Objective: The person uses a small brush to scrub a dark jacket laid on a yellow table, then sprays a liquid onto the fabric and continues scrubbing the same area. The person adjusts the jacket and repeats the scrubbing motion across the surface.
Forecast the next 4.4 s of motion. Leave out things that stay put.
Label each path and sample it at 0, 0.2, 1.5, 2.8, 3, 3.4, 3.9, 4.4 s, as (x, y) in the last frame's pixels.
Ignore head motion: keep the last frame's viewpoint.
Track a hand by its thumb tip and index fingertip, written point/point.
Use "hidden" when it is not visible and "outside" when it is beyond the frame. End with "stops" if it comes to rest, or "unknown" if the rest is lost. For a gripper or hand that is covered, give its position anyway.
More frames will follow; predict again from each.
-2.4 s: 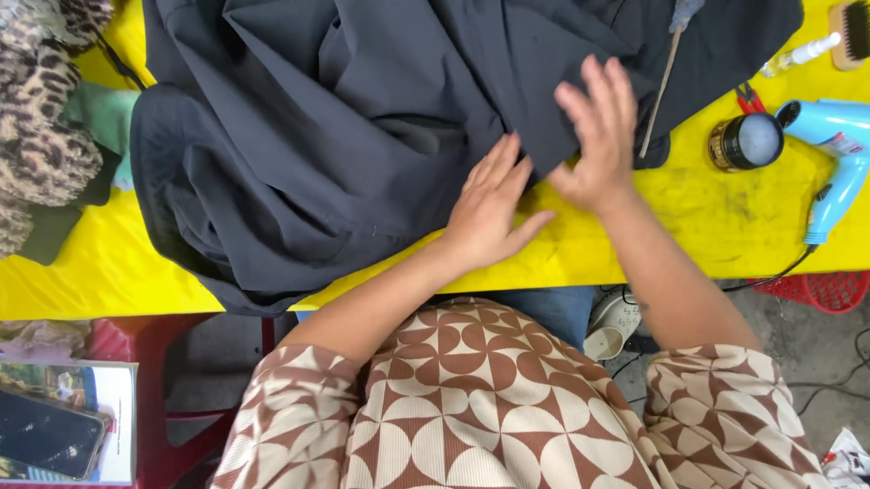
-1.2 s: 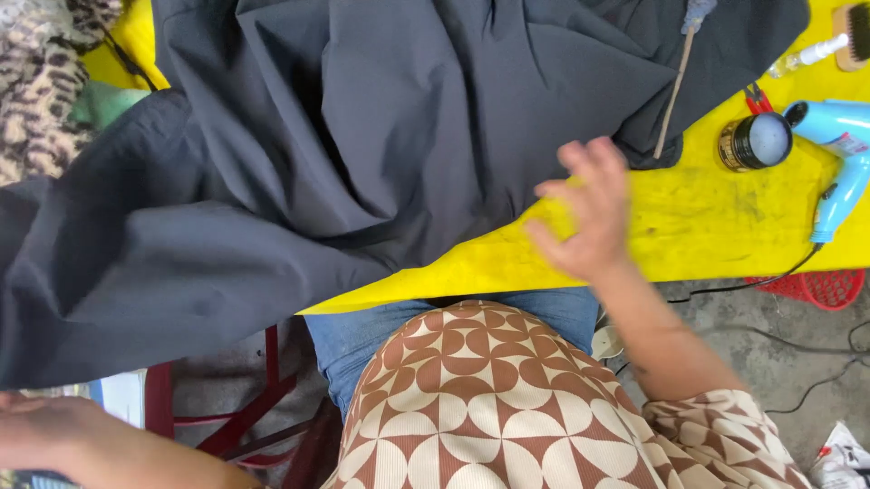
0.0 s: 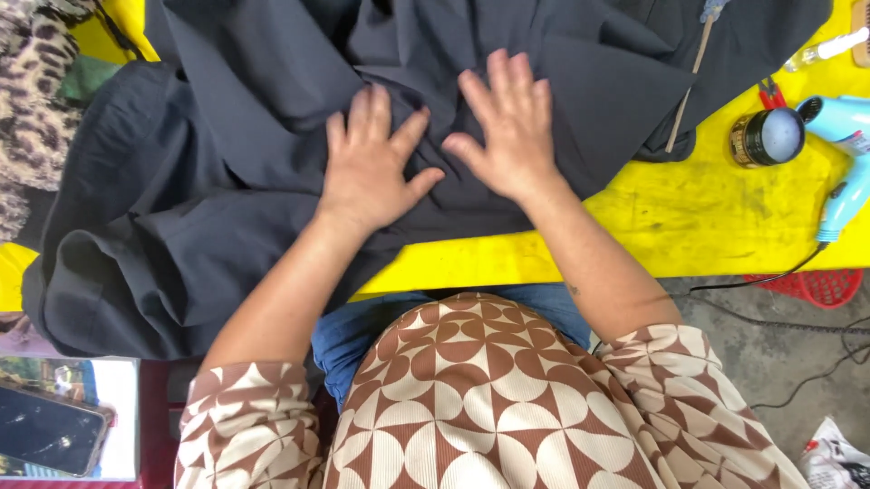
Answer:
dark gray jacket: (394, 136) (401, 121) (400, 94) (409, 125) (407, 122) (418, 120) (419, 118) (412, 122)
small clear spray bottle with white top: (826, 50) (826, 50) (826, 50) (826, 50) (826, 50) (823, 38) outside (536, 221)
left hand: (436, 177)/(422, 117) (400, 166)/(378, 65) (363, 163)/(353, 118) (440, 258)/(412, 183) (441, 258)/(413, 185) (447, 251)/(420, 180) (441, 258)/(419, 184) (446, 248)/(423, 182)
right hand: (451, 143)/(468, 76) (496, 110)/(534, 51) (506, 152)/(510, 144) outside outside (796, 43)/(823, 61) (852, 60)/(833, 42) (545, 219)/(499, 169)

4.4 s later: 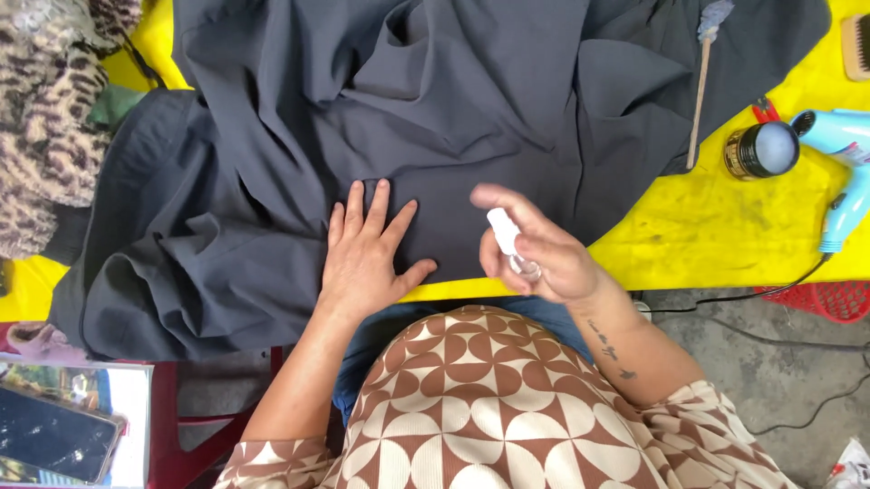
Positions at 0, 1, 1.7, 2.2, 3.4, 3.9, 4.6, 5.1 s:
dark gray jacket: (401, 149) (387, 172) (400, 162) (388, 162) (393, 157) (395, 161) (390, 168) (395, 168)
small clear spray bottle with white top: (513, 243) (466, 262) (584, 274) (516, 277) (824, 78) (822, 82) stops
wooden stick brush with blue cloth tip: (703, 84) (703, 84) (703, 84) (703, 84) (703, 84) (703, 84) (698, 136) (496, 274)
left hand: (433, 267)/(412, 205) (404, 298)/(388, 269) (410, 293)/(399, 266) (414, 297)/(404, 276) (425, 287)/(407, 268) (431, 288)/(412, 269) (432, 291)/(414, 272) (420, 281)/(412, 261)
right hand: (518, 241)/(477, 195) (455, 256)/(433, 242) (566, 269)/(553, 251) (502, 270)/(485, 255) (796, 76)/(829, 79) (825, 40)/(857, 49) (711, 89)/(768, 39) (473, 271)/(472, 243)

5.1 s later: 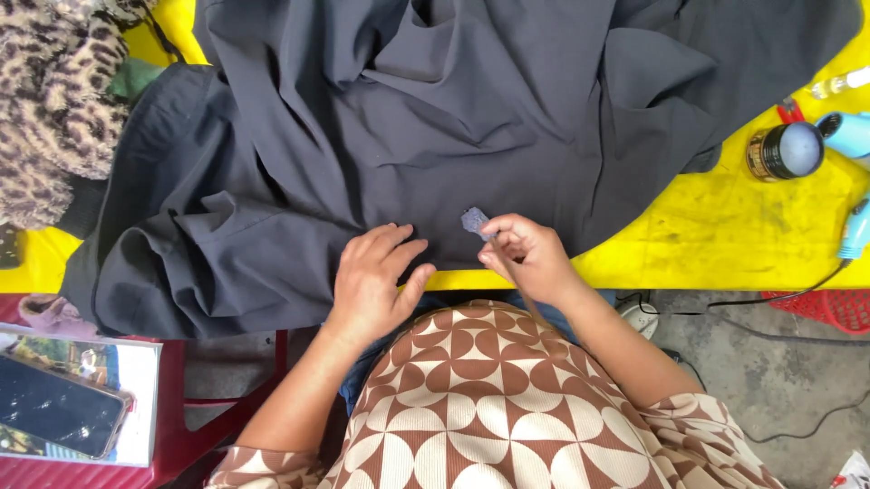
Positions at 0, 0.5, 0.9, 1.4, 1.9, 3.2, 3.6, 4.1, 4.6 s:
dark gray jacket: (408, 149) (407, 134) (414, 86) (423, 106) (411, 111) (404, 113) (406, 113) stops
wooden stick brush with blue cloth tip: (506, 264) (555, 176) (583, 55) (575, 216) (518, 243) (590, 243) (576, 243) (526, 254) (500, 261)
left hand: (430, 266)/(422, 246) (453, 222)/(441, 165) (473, 168)/(454, 91) (464, 240)/(442, 169) (459, 262)/(452, 234) (459, 271)/(450, 251) (458, 271)/(448, 252) (456, 269)/(444, 252) (456, 264)/(442, 251)
right hand: (482, 258)/(482, 231) (528, 202)/(567, 149) (545, 81)/(585, 32) (551, 195)/(538, 199) (477, 231)/(486, 223) (537, 201)/(541, 195) (527, 205)/(529, 198) (467, 213)/(467, 205) (443, 219)/(438, 212)

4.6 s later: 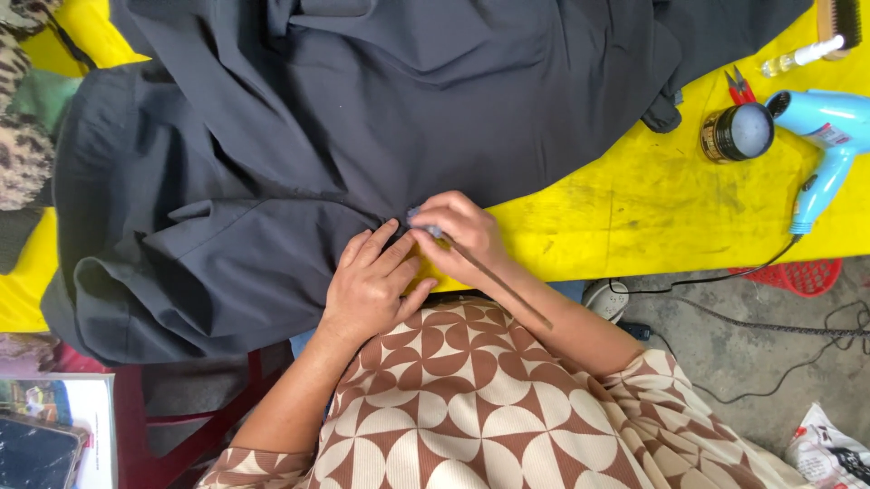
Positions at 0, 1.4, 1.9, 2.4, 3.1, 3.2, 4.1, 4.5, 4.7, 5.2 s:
wooden stick brush with blue cloth tip: (480, 268) (508, 244) (481, 256) (521, 238) (493, 231) (456, 251) (534, 236) (486, 272) (530, 252) (497, 264)
left hand: (433, 276)/(418, 262) (427, 277)/(419, 252) (432, 268)/(413, 229) (432, 263)/(417, 229) (428, 255)/(413, 230) (421, 252)/(407, 234) (429, 259)/(415, 241) stops
right hand: (417, 229)/(411, 222) (444, 205)/(446, 193) (413, 220)/(415, 212) (451, 194)/(457, 185) (418, 200)/(424, 188) (389, 218)/(387, 209) (479, 198)/(485, 187) (422, 238)/(423, 229) (474, 216)/(480, 208) (432, 230)/(434, 222)

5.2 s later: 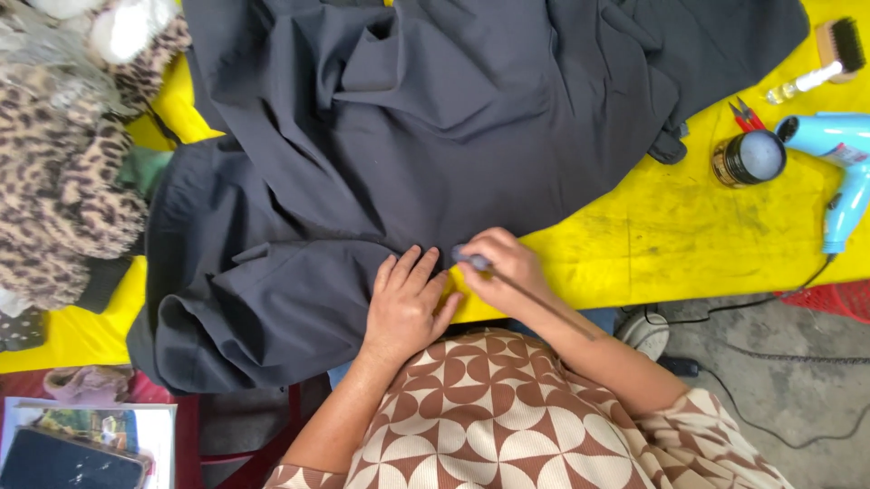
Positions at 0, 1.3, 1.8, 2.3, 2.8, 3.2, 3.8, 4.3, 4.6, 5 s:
dark gray jacket: (415, 163) (399, 171) stops
wooden stick brush with blue cloth tip: (523, 292) (535, 291) (519, 298) (575, 265) (573, 265) (510, 291) (492, 275) (502, 268) (525, 256) (489, 281)
right hand: (461, 262)/(462, 255) (472, 257)/(475, 248) (455, 263)/(456, 256) (508, 230)/(515, 223) (513, 227)/(521, 219) (444, 258)/(445, 247) (427, 249)/(430, 240) (440, 243)/(442, 233) (466, 226)/(473, 217) (430, 249)/(428, 241)

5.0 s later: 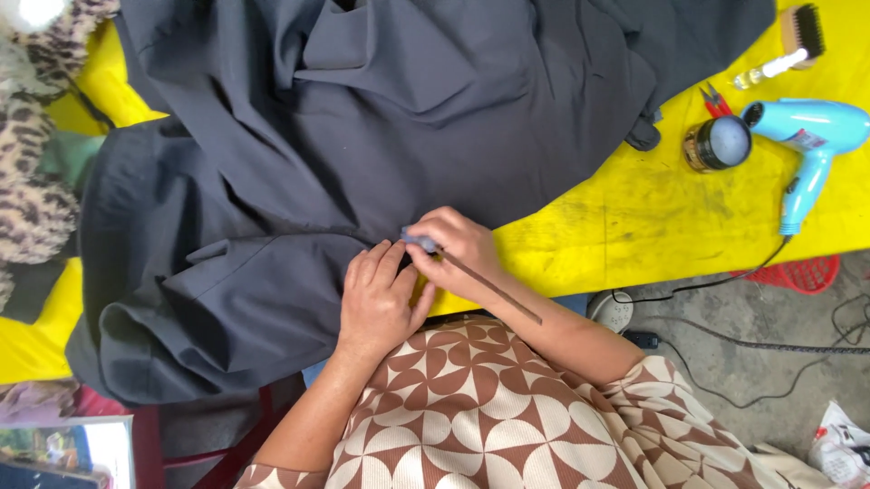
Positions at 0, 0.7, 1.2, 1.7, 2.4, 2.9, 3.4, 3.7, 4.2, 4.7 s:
dark gray jacket: (371, 155) (375, 149) (373, 149) (365, 150) (366, 151) (369, 152) (375, 149) (377, 146) (357, 163) (351, 164)
wooden stick brush with blue cloth tip: (472, 273) (498, 267) (496, 286) (531, 260) (515, 274) (557, 266) (563, 249) (489, 280) (523, 255) (563, 222)
left hand: (432, 279)/(415, 266) (432, 280)/(415, 264) (430, 280)/(415, 263) (429, 273)/(415, 262) (420, 263)/(416, 259) (421, 265)/(417, 261) (423, 269)/(416, 263) (422, 270)/(411, 263) stops
right hand: (409, 240)/(407, 232) (435, 240)/(438, 230) (429, 251)/(432, 245) (470, 234)/(476, 226) (453, 243)/(455, 238) (488, 228)/(495, 223) (500, 215)/(508, 206) (420, 251)/(420, 242) (444, 225)/(451, 214) (489, 198)/(499, 188)

